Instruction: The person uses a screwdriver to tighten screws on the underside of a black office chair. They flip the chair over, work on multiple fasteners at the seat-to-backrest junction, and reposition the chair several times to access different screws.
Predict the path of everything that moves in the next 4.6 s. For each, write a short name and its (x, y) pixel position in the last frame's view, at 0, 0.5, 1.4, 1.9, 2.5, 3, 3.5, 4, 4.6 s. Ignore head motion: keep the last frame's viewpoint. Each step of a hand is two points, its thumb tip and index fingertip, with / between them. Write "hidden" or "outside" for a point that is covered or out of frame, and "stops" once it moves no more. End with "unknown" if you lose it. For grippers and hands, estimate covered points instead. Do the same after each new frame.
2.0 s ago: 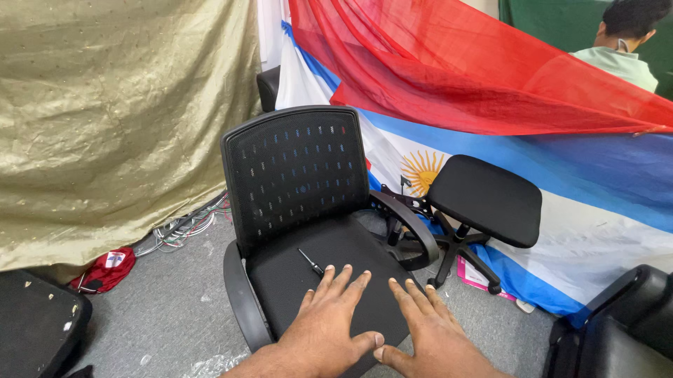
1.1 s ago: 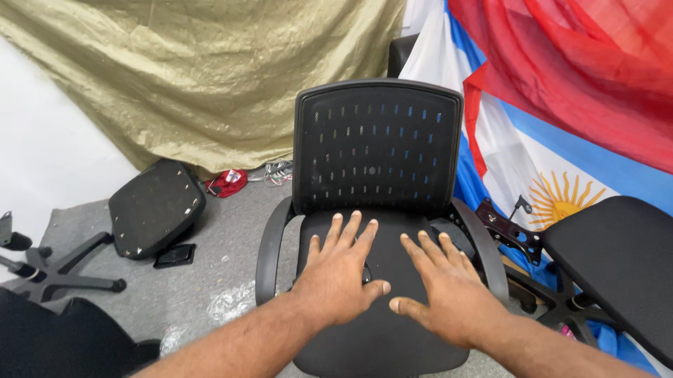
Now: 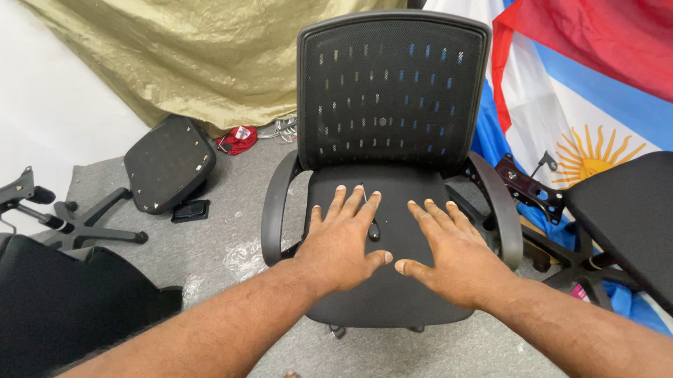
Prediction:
black mesh-back office chair with armrests: (387, 166) (387, 166) (387, 166) (387, 166) (387, 166) (387, 166) (387, 166) (389, 173) (361, 199)
black-handled screwdriver: (371, 220) (371, 220) (371, 220) (371, 220) (376, 219) (391, 229) (403, 252) (380, 257) (379, 302)
left hand: (386, 262)/(374, 196) (376, 282)/(365, 219) (365, 277)/(375, 234) (380, 283)/(385, 244) (393, 256)/(386, 232) (415, 273)/(403, 242) (363, 272)/(348, 235) (304, 255)/(282, 243) (338, 309)/(345, 316)
right hand: (401, 271)/(413, 202) (385, 286)/(397, 223) (371, 281)/(388, 237) (383, 271)/(395, 227) (427, 268)/(425, 228) (405, 244)/(415, 241) (404, 269)/(413, 283) (388, 277)/(392, 286) (371, 312)/(383, 306)

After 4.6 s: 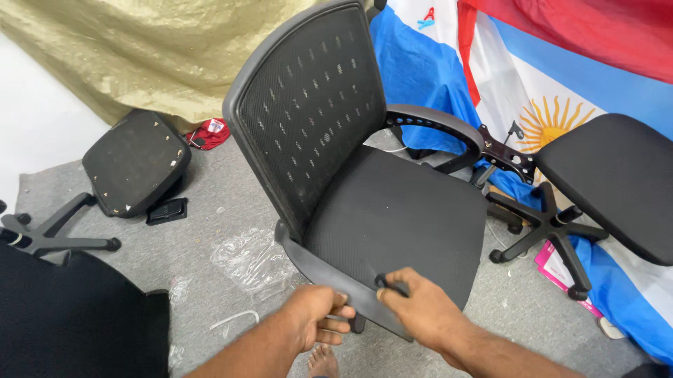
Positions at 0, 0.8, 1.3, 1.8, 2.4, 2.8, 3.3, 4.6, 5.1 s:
black mesh-back office chair with armrests: (352, 184) (349, 218) (351, 219) (330, 200) (322, 215) (342, 242) (377, 252) (401, 279) (404, 288)
black-handled screwdriver: (385, 282) (440, 368) (403, 353) (370, 327) (397, 307) (436, 311) (542, 304) (467, 371) outside
left hand: (340, 295)/(346, 301) outside/(347, 334) (349, 365)/(342, 287) (320, 319)/(357, 272) (347, 326)/(341, 276) (388, 303)/(377, 284) (310, 297)/(274, 281) (335, 261)/(325, 206) (367, 260)/(365, 176)
right hand: (378, 293)/(387, 286) (417, 328)/(427, 287) (397, 320)/(413, 291) (400, 336)/(419, 342) (424, 338)/(437, 340) (450, 332)/(463, 333) (527, 309)/(541, 308) (495, 356)/(512, 339) (460, 339)/(471, 354)

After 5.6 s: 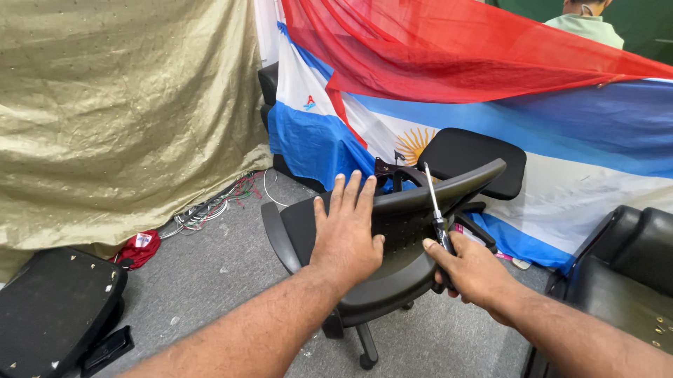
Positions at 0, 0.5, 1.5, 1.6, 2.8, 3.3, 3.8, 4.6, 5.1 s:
black mesh-back office chair with armrests: (394, 247) (409, 252) (400, 213) (392, 203) (397, 190) (384, 179) (398, 223) (395, 232) (394, 220)
black-handled screwdriver: (439, 220) (439, 216) (473, 169) (478, 160) (425, 142) (445, 162) (407, 194) (385, 270) (401, 257)
left hand: (379, 240)/(369, 174) (403, 234)/(393, 167) (458, 184)/(445, 177) (453, 182)/(437, 172) (453, 260)/(456, 233) (381, 261)/(392, 235) (323, 300)/(337, 292) (336, 310)/(333, 269) (389, 335)/(384, 329)
right hand: (428, 244)/(439, 265) (434, 231)/(439, 256) (478, 177)/(494, 188) (482, 164)/(491, 184) (434, 145)/(429, 133) (447, 160)/(445, 145) (392, 202)/(399, 208) (372, 280)/(377, 291) (382, 273)/(391, 278)

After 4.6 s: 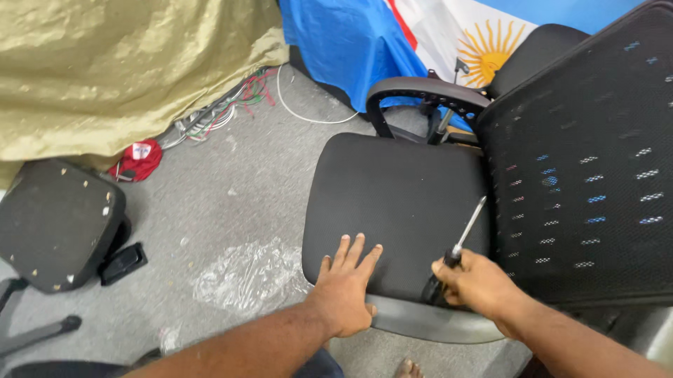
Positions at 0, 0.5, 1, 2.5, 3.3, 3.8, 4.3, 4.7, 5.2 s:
black mesh-back office chair with armrests: (484, 210) (481, 184) (466, 178) (474, 250) (450, 241) (466, 214) (473, 222) (484, 248) (464, 274)
black-handled screwdriver: (454, 254) (486, 246) (558, 239) (450, 320) (420, 294) (450, 313) (471, 275) (444, 254) (435, 248)
left hand: (383, 299)/(384, 249) (452, 343)/(441, 325) (390, 286)/(381, 262) (334, 255)/(314, 261) (345, 286)/(337, 305) (336, 313)/(329, 334) (340, 307)/(339, 316) (349, 311)/(349, 309) (364, 350)/(362, 335)
right hand: (435, 265)/(438, 278) (455, 266)/(463, 268) (529, 245)/(540, 247) (427, 312)/(434, 312) (404, 298)/(416, 314) (451, 334)/(466, 334) (479, 294)/(485, 288) (448, 274)/(463, 257) (442, 266)/(451, 258)

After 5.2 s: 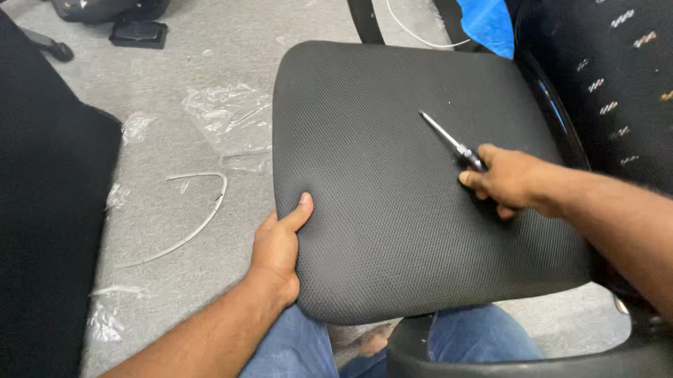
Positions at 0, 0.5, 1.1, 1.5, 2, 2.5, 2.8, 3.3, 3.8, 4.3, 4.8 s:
black mesh-back office chair with armrests: (494, 173) (477, 182) (514, 168) (500, 183) (499, 182) (478, 177) (460, 170) (480, 181) (507, 198) (554, 242) (541, 203)
black-handled screwdriver: (464, 151) (538, 137) (520, 242) (483, 249) (491, 218) (523, 259) (542, 267) (575, 280) (573, 243) (566, 287) (492, 294)
left hand: (308, 196)/(314, 196) (363, 204)/(373, 198) (404, 250)/(385, 247) (417, 252)/(386, 234) (425, 225)/(402, 211) (484, 296)/(463, 276) (461, 286)/(451, 263) (378, 220)/(329, 223) (447, 281)/(407, 243) (438, 258)/(415, 239) (467, 245)/(443, 213)
right hand: (460, 175)/(474, 179) (494, 124)/(504, 131) (510, 261)/(523, 248) (484, 266)/(494, 252) (492, 232)/(499, 221) (510, 267)/(526, 258) (535, 262)/(540, 248) (553, 275)/(543, 273) (567, 227)/(563, 238) (557, 301)/(553, 282) (500, 305)/(476, 295)

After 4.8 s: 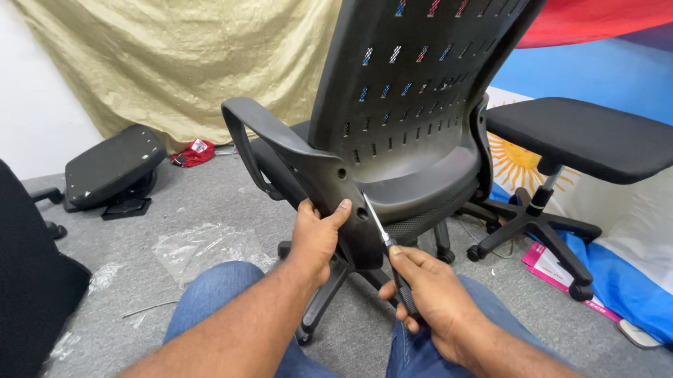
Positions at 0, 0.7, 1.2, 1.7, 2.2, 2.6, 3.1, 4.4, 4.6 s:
black mesh-back office chair with armrests: (389, 152) (397, 153) (398, 171) (373, 172) (390, 157) (401, 155) stops
black-handled screwdriver: (390, 247) (378, 256) (361, 252) (349, 247) (369, 241) (385, 249) (375, 263) (372, 251) (373, 250)
left hand: (346, 200)/(332, 193) (337, 199)/(317, 195) (336, 205)/(326, 198) (321, 205)/(312, 189) (332, 211)/(318, 195) (344, 213)/(330, 202) (349, 211)/(328, 191) (340, 206)/(321, 190) (340, 207)/(319, 191)
right hand: (395, 249)/(384, 261) (382, 269)/(382, 251) (378, 249)/(359, 253) (351, 232)/(331, 236) (357, 252)/(353, 233) (404, 250)/(376, 253) (373, 272)/(368, 263) (382, 248)/(374, 260) (380, 246)/(373, 261)

